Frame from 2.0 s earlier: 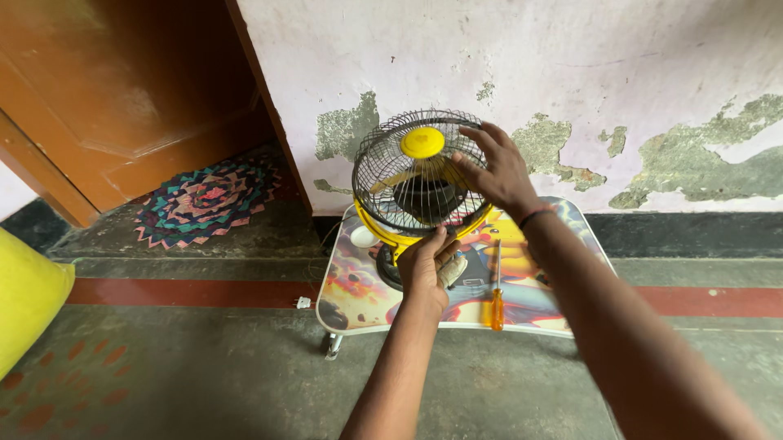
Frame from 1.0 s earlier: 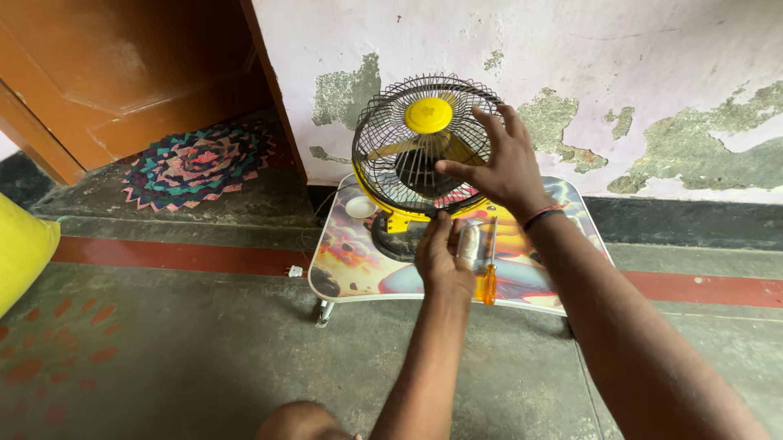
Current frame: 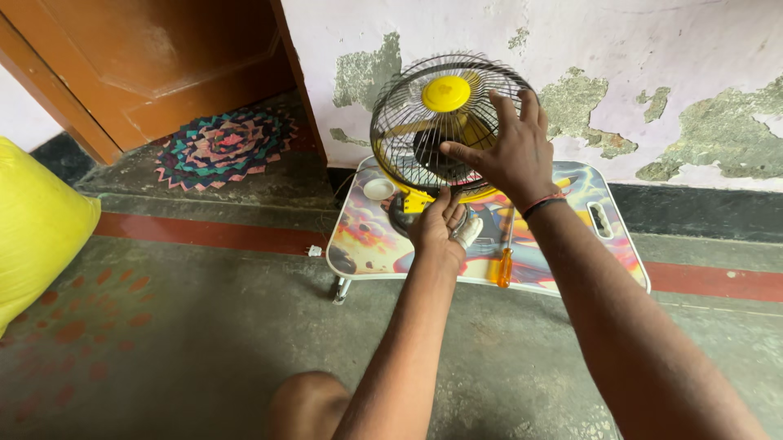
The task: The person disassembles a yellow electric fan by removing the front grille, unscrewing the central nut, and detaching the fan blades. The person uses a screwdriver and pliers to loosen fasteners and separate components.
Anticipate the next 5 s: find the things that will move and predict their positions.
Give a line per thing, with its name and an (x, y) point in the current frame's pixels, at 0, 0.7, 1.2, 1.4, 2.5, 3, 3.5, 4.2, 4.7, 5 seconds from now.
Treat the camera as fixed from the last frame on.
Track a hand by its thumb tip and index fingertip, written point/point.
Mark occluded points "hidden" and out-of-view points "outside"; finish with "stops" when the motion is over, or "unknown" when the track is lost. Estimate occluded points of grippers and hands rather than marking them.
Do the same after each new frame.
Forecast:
wire front grille with yellow cap: (447, 110) (448, 106) (451, 103) (454, 99) (452, 103) (453, 103) (451, 104) (452, 100) (451, 99) (459, 97)
black grille retaining ring: (450, 128) (455, 127) (460, 122) (463, 118) (460, 122) (461, 122) (459, 123) (457, 123) (457, 123) (460, 116)
left hand: (445, 189)/(449, 194) (435, 183)/(429, 183) (427, 177)/(428, 183) (426, 172)/(426, 181) (432, 179)/(425, 179) (431, 183)/(429, 189) (427, 183)/(420, 185) (429, 176)/(421, 190) (438, 138)/(410, 90) (460, 149)/(419, 98)
right hand: (445, 152)/(497, 92) (462, 169)/(496, 92) (455, 167)/(496, 94) (457, 170)/(499, 93) (457, 175)/(500, 99) (457, 176)/(498, 99) (455, 176)/(495, 100) (467, 194)/(463, 191) (473, 188)/(472, 188) (498, 187)/(498, 190)

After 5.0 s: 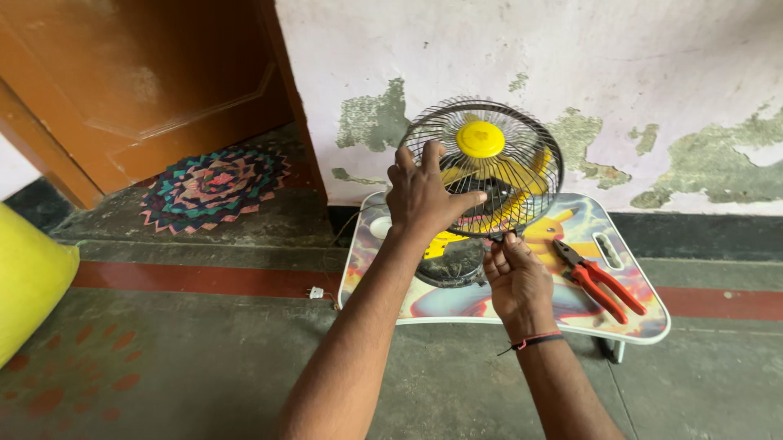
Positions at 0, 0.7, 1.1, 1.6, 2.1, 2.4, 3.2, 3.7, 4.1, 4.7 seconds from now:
left hand: (480, 200)/(437, 151) (489, 208)/(444, 159) (488, 208)/(441, 155) (490, 208)/(443, 158) (492, 210)/(445, 164) (481, 256)/(469, 246) (450, 231)/(503, 169) (467, 221)/(510, 182) (471, 219)/(515, 178) (473, 216)/(514, 180)
right hand: (514, 235)/(514, 238) (521, 238)/(525, 237) (513, 237)/(543, 234) (520, 239)/(532, 228) (518, 230)/(538, 231) (550, 246)/(545, 242) (528, 260)/(516, 255) (520, 250)/(530, 238) (516, 241)/(537, 241) (516, 241)/(533, 231)

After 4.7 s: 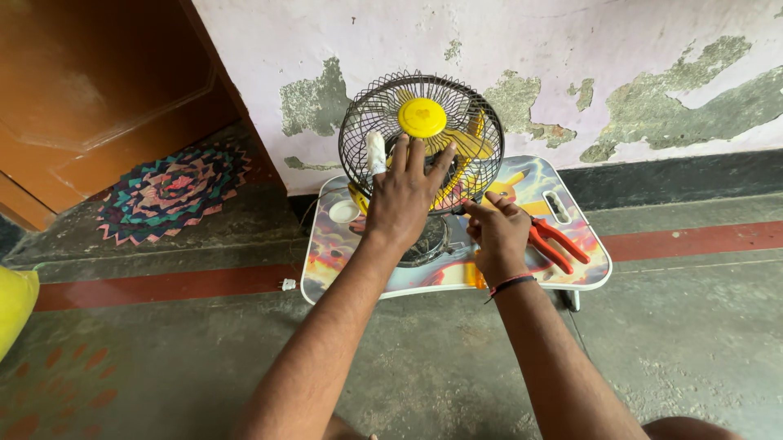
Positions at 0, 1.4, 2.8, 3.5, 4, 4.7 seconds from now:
wire front grille with yellow cap: (422, 130) (417, 136) (429, 154) (423, 167) (420, 169) (412, 175)
black grille retaining ring: (421, 145) (418, 146) (434, 128) (525, 173) (599, 164) (537, 137)
left hand: (419, 186)/(452, 143) (365, 143)/(338, 129) (334, 142)/(349, 147) (340, 148)/(346, 150) (338, 150)/(343, 152) (334, 151)/(337, 151)
right hand: (468, 203)/(485, 191) (490, 127)/(489, 119) (522, 134)/(507, 126) (607, 175)/(582, 162) (685, 181)/(665, 173) (599, 127)/(586, 116)

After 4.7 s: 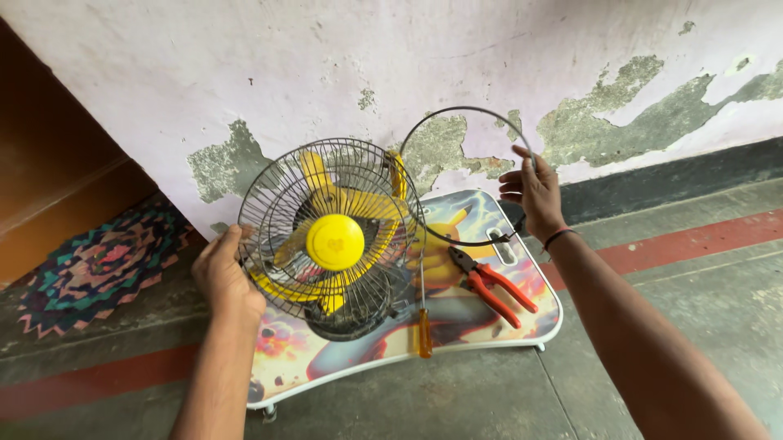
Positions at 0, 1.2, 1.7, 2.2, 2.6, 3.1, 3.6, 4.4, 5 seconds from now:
wire front grille with yellow cap: (333, 238) (337, 241) (340, 242) (339, 241) (341, 241) (339, 239) (338, 240) (355, 273) (375, 316)
black grille retaining ring: (466, 176) (445, 151) (437, 151) (450, 149) (440, 158) (434, 156) (417, 179) stops
left hand: (235, 228)/(240, 227) (238, 229)/(246, 230) (238, 229)/(246, 228) (239, 229)/(244, 229) (240, 228)/(246, 229) (238, 230)/(244, 230) (237, 237)/(248, 233) (244, 285)/(261, 282) (254, 317)/(276, 285)
right hand: (526, 160)/(512, 150) (495, 121)/(487, 118) (484, 125)/(486, 115) (498, 128)/(504, 120) (492, 152)/(496, 151) (490, 149)/(494, 139) (415, 214)/(406, 221) (450, 225)/(440, 232) (500, 325)/(498, 293)

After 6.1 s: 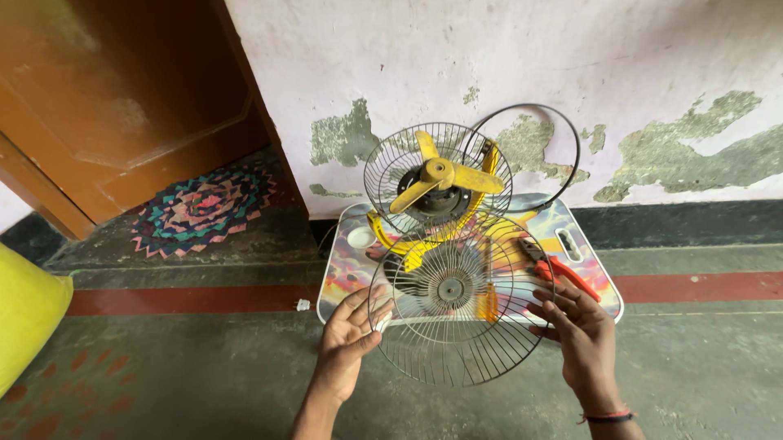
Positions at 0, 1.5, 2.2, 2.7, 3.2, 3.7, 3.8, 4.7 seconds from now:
wire front grille with yellow cap: (454, 293) (535, 251) (606, 332) (602, 330) (475, 278) (473, 281) (518, 276) (542, 170)
left hand: (381, 337)/(374, 290) (440, 309)/(436, 279) (535, 399)/(535, 387) (532, 404)/(532, 381) (395, 297)/(402, 297) (399, 312)/(394, 294) (441, 313)/(436, 284) (483, 314)/(473, 306)
right hand: (551, 305)/(550, 285) (654, 267)/(662, 259) (652, 259)/(650, 251) (650, 257)/(646, 249) (582, 286)/(574, 268) (563, 295)/(560, 281) (611, 288)/(604, 276) (607, 190)/(603, 184)

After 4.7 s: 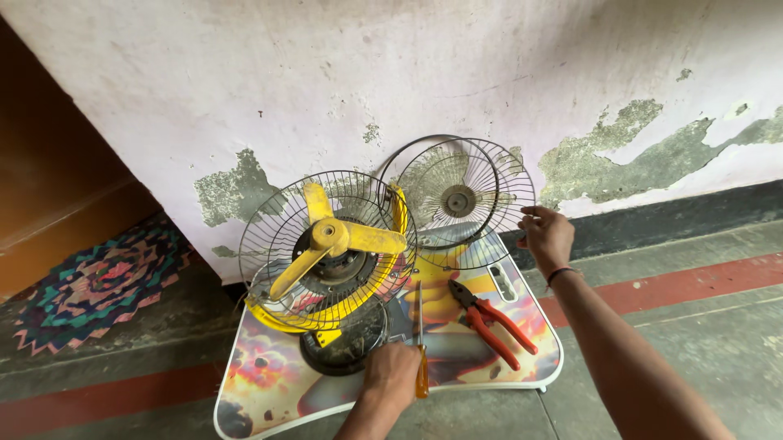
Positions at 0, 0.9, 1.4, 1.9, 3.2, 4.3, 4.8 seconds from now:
yellow table fan body: (333, 265) (333, 265) (333, 265) (333, 265) (316, 282) (322, 284) (324, 288)
wire front grille with yellow cap: (460, 202) (440, 220) (435, 228) stops
left hand: (418, 376)/(407, 369) (407, 387)/(405, 373) (405, 389)/(405, 372) (405, 376)/(404, 374) (249, 323)/(250, 295) (237, 331)/(226, 280) (248, 334)/(234, 278)
right hand: (527, 217)/(523, 209) (498, 229)/(506, 216) (477, 276)/(500, 242) (465, 341)/(475, 305) (472, 343)/(480, 308) (391, 222)/(388, 200) (380, 240)/(391, 207)

